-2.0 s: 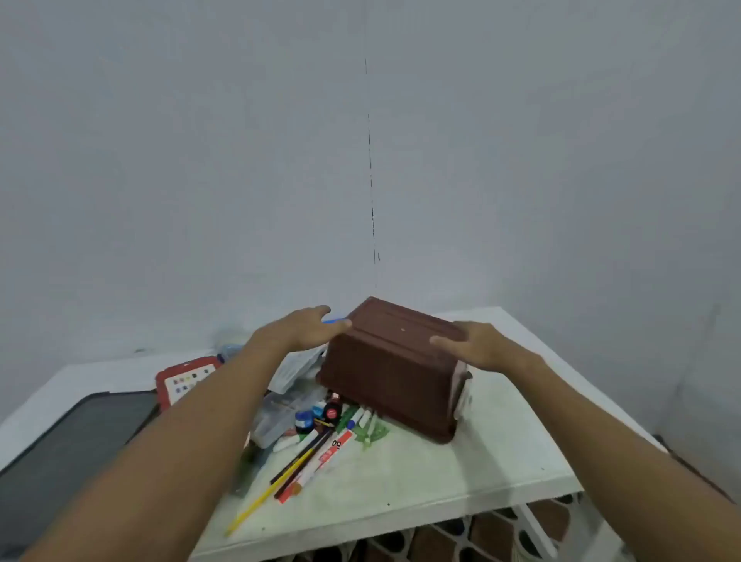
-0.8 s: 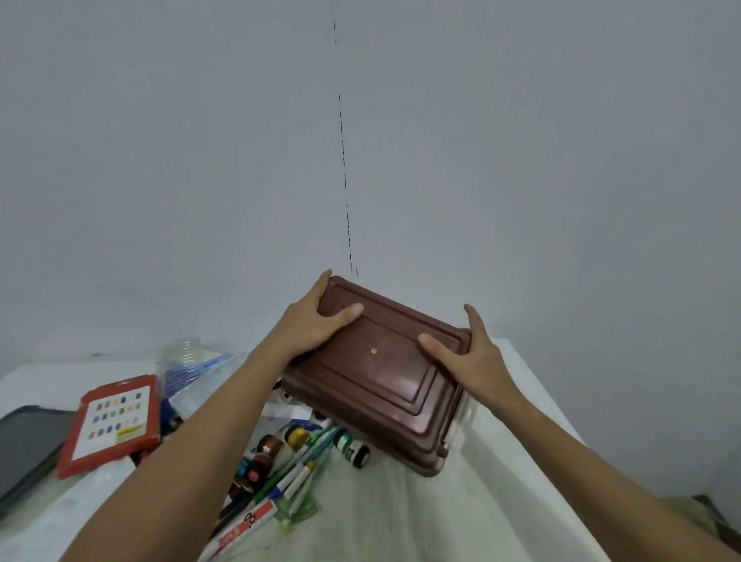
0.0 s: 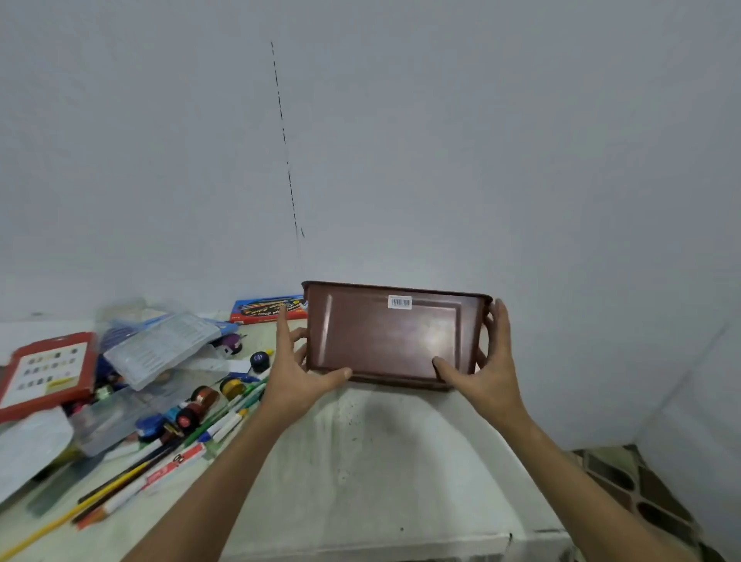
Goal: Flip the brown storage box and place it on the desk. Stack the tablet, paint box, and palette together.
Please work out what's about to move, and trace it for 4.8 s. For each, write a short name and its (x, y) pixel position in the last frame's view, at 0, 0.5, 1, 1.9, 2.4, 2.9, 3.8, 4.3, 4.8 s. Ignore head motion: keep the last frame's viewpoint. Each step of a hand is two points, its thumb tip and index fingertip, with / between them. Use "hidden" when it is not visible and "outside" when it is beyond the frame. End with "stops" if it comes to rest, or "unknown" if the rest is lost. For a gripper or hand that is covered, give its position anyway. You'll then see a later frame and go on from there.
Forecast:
brown storage box: (394, 335) (393, 358) (398, 368) (406, 418) (411, 423) stops
left hand: (349, 374)/(287, 306) (333, 325)/(274, 272) (346, 369)/(301, 322) (377, 507)/(297, 392) (346, 468)/(290, 378) (18, 416)/(10, 358) outside outside outside
right hand: (436, 361)/(490, 299) (465, 331)/(505, 291) (466, 374)/(493, 327) (508, 487)/(547, 393) (513, 453)/(546, 349) (32, 435)/(93, 339) outside outside outside

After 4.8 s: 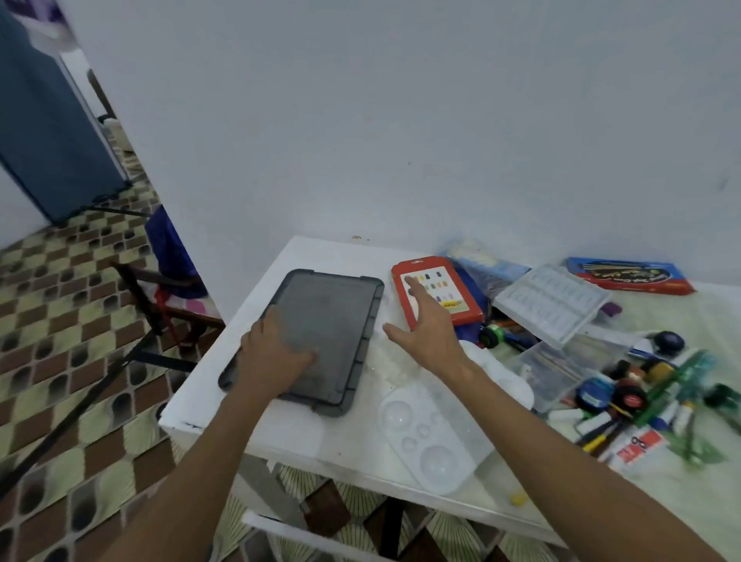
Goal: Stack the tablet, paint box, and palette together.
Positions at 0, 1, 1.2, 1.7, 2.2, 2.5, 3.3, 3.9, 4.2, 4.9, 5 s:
red paint box: (438, 291) (421, 279) (350, 263) (308, 293) (312, 291) (313, 278) stops
white round-well palette: (446, 423) (446, 423) (446, 423) (446, 423) (446, 423) (446, 423) (446, 423) (446, 423) (454, 419) (314, 327) (279, 332)
white ridged paint tray: (551, 304) (551, 304) (551, 304) (551, 304) (551, 304) (551, 294) (558, 307) (520, 300) (538, 314) (452, 275) (416, 284)
clear plastic lid: (480, 264) (474, 246) (439, 266) (393, 306) (386, 308) (414, 315) stops
left hand: (320, 348)/(272, 307) (404, 275)/(362, 249) (333, 259)/(292, 233) (303, 297)/(283, 268) (326, 290)/(299, 262) (419, 319)/(390, 277) (438, 349)/(405, 299) (436, 356)/(405, 306) (477, 381)/(440, 315) (296, 278)/(261, 253) (264, 284)/(226, 265)
right hand: (383, 325)/(407, 278) (475, 273)/(498, 234) (434, 271)/(467, 232) (355, 305)/(393, 274) (371, 296)/(412, 266) (508, 295)/(558, 271) (561, 314)/(610, 296) (537, 305)/(579, 278) (558, 321)/(601, 293) (469, 283)/(501, 256) (431, 289)/(459, 262)

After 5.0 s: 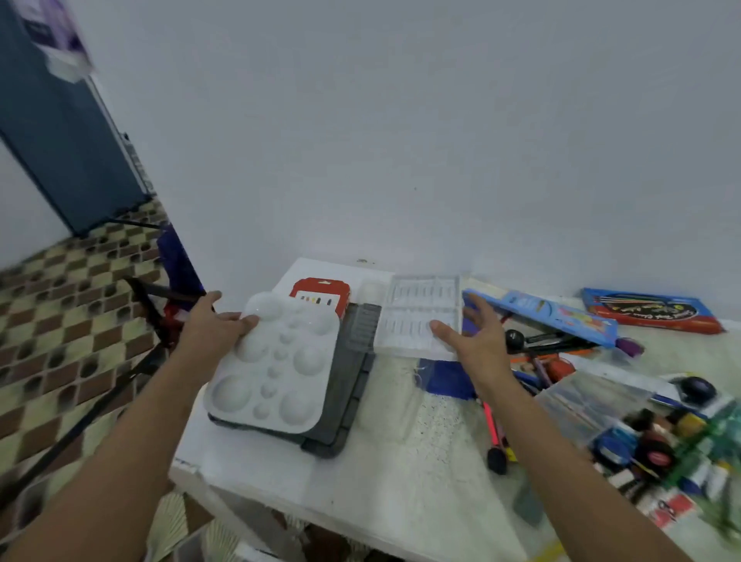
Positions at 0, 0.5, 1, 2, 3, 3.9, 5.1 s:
white round-well palette: (276, 363) (273, 371) (289, 372) (284, 404) stops
white ridged paint tray: (419, 316) (370, 326) (376, 325) (394, 313) stops
light blue neon pencil box: (546, 313) (546, 313) (546, 313) (533, 307) (534, 312) (486, 277) (297, 343)
red and blue pencil box: (651, 311) (651, 311) (651, 311) (651, 311) (637, 308) (590, 276) (373, 327)
left hand: (261, 314)/(224, 292) (277, 330)/(245, 308) (301, 331)/(266, 314) (479, 305)/(465, 262) (518, 322)/(538, 281) (452, 268)/(466, 235) (305, 333)/(292, 289)
right hand: (435, 324)/(465, 294) (368, 337)/(396, 306) (375, 328)/(413, 296) (615, 353)/(660, 318) (664, 324)/(702, 293) (590, 284)/(631, 239) (349, 318)/(397, 293)

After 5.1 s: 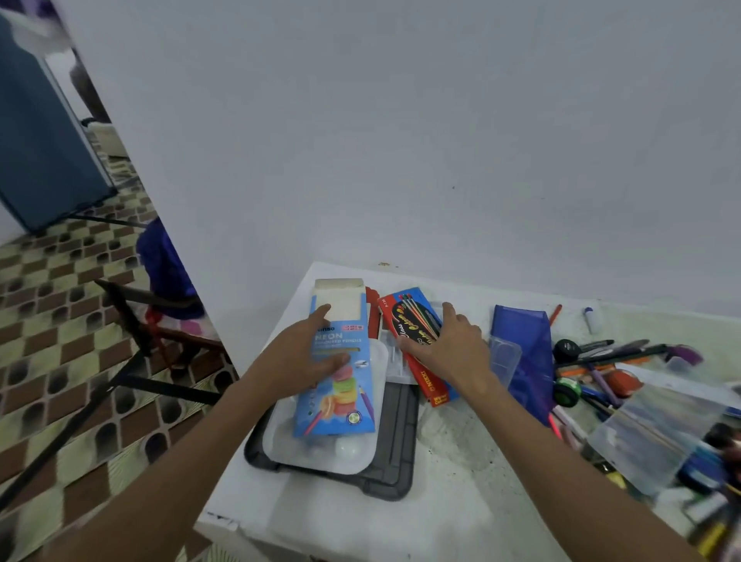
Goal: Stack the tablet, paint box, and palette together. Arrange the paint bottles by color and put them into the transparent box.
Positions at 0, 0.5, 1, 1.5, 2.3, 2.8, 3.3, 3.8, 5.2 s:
transparent plastic box: (654, 429) (654, 429) (654, 429) outside outside outside outside outside outside
yellow paint bottle: (615, 477) (615, 477) (615, 477) (615, 477) (615, 477) (615, 477) (615, 477) hidden (695, 547)
blue paint bottle: (703, 467) (703, 467) (703, 467) (703, 467) (703, 467) (703, 467) (703, 467) (703, 466) (723, 549)
left hand: (351, 355)/(328, 303) (412, 341)/(395, 289) (690, 476)/(617, 373) (740, 465)/(686, 347) outside outside/(694, 495) outside/(665, 500) (626, 455)/(575, 459) outside/(686, 519)
right hand: (397, 335)/(444, 304) (480, 346)/(518, 306) (721, 411)/outside outside outside outside outside (696, 472)/(705, 443) outside/(703, 521)

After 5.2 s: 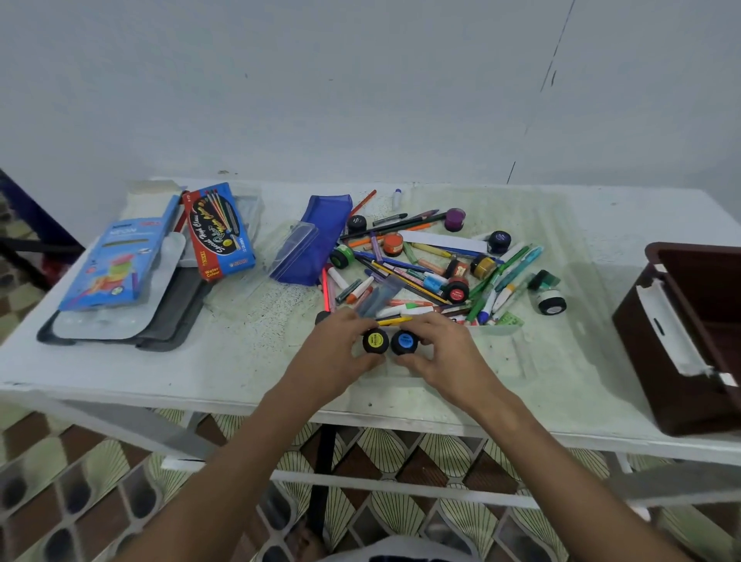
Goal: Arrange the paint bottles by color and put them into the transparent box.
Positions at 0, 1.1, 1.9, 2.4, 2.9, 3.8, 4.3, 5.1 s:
green paint bottle: (340, 256) (340, 256) (340, 256) (342, 255) (340, 257) (371, 360) (372, 364) (370, 369)
orange paint bottle: (393, 245) (393, 245) (393, 245) (393, 243) (394, 256) (405, 362) (398, 365) (398, 367)
left hand: (383, 355)/(381, 326) (376, 349)/(374, 320) (311, 306)/(313, 283) (353, 262)/(333, 256) (342, 269)/(343, 246) (381, 374)/(377, 346) (380, 363)/(373, 339) (369, 228)/(357, 224)
right hand: (396, 356)/(395, 326) (393, 351)/(394, 330) (396, 281)/(406, 271) (387, 255)/(396, 233) (393, 274)/(387, 246) (392, 378)/(389, 349) (399, 364)/(406, 341) (442, 292)/(450, 279)

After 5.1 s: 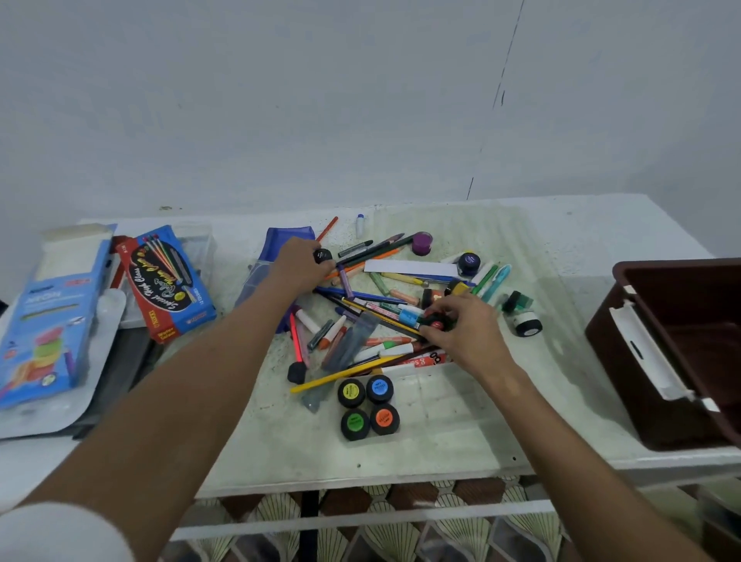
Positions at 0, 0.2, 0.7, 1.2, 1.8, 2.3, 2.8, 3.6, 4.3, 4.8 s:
black paint bottle: (322, 256) (320, 255) (391, 362) (408, 388) stops
red paint bottle: (440, 321) (441, 320) (441, 366) (438, 384) stops
brown paint bottle: (431, 298) (431, 298) (431, 298) (431, 298) (431, 298) (431, 298) (429, 295) (418, 377) (410, 406) (413, 412)
white paint bottle: (527, 324) (527, 324) (527, 324) (527, 324) (527, 324) (527, 324) (528, 324) (470, 389) (441, 405) (444, 407)
left hand: (334, 262)/(321, 256) (334, 259)/(321, 253) (402, 377)/(400, 346) (419, 398)/(413, 370) (414, 395)/(410, 377) (425, 386)/(410, 377) (439, 306)/(430, 276) (439, 396)/(431, 361) (433, 427)/(421, 399) (440, 326)/(431, 299)
right hand: (419, 327)/(426, 312) (422, 327)/(426, 312) (434, 380)/(426, 355) (430, 397)/(423, 369) (439, 391)/(427, 363) (440, 392)/(432, 364) (509, 326)/(532, 299) (464, 410)/(468, 374) (436, 429)/(430, 385) (495, 325)/(501, 305)

